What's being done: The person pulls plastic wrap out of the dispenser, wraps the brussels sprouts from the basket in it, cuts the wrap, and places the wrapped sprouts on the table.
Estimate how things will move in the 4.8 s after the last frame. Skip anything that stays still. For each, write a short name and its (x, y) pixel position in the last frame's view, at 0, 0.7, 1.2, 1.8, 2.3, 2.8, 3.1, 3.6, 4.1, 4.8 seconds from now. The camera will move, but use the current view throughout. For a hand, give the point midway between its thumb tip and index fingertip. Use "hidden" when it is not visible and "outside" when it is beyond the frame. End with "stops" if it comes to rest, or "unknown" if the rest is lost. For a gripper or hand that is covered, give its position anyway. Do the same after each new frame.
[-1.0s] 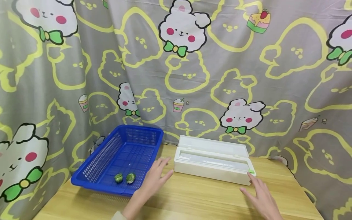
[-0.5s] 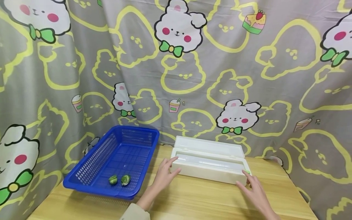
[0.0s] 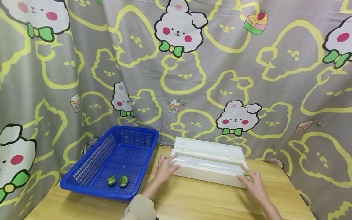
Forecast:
clear plastic wrap: (209, 166) (209, 166) (209, 165) (210, 162) (210, 162) (210, 160) (211, 159) stops
left hand: (179, 162) (181, 163) (180, 161) (179, 159) (178, 156) (178, 153) (177, 151) (177, 148) (177, 146) (176, 145)
right hand: (241, 172) (240, 174) (241, 172) (243, 168) (244, 166) (245, 162) (248, 160) (250, 158) (253, 156) (255, 154)

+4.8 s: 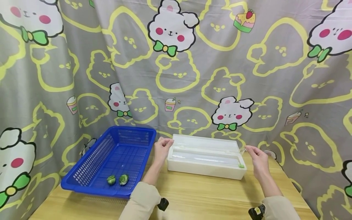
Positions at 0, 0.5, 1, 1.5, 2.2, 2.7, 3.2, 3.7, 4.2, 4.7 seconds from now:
clear plastic wrap: (208, 152) (208, 151) (209, 151) (210, 150) (211, 150) (212, 150) (213, 150) (213, 151) (215, 154) (215, 164)
left hand: (173, 141) (172, 140) (172, 139) (172, 138) (171, 136) (170, 135) (169, 136) (169, 138) (169, 147) (167, 164)
right hand: (248, 146) (249, 145) (251, 144) (255, 144) (260, 142) (263, 141) (267, 143) (271, 147) (276, 157) (277, 178)

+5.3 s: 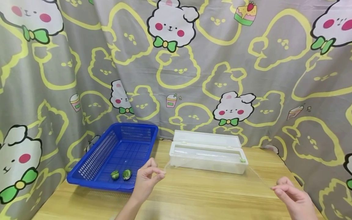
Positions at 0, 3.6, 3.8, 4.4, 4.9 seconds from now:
clear plastic wrap: (213, 169) (207, 191) stops
left hand: (166, 175) (170, 217) (173, 215) (169, 213) (169, 213)
right hand: (274, 190) outside (240, 219) (246, 219) (244, 219)

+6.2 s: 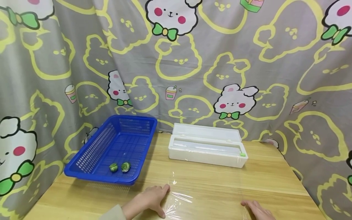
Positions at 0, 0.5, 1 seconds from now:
left hand: (166, 206) (165, 191) (144, 165)

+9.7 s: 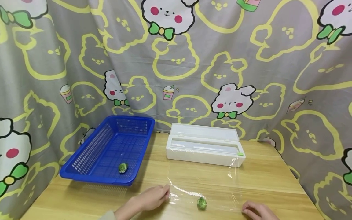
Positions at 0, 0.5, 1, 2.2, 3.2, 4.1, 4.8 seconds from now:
clear plastic wrap: (205, 182) (205, 180) (205, 180) (205, 181) (205, 180) (204, 177) (204, 174)
brussels sprout: (202, 203) (202, 203) (202, 203) (202, 203) (203, 199) (202, 196) (201, 193)
left hand: (168, 199) (169, 194) (167, 195) (194, 199) (202, 200) (201, 198) (202, 190)
right hand: (245, 214) (243, 213) (242, 210) (241, 212) (241, 207) (202, 200) (202, 193)

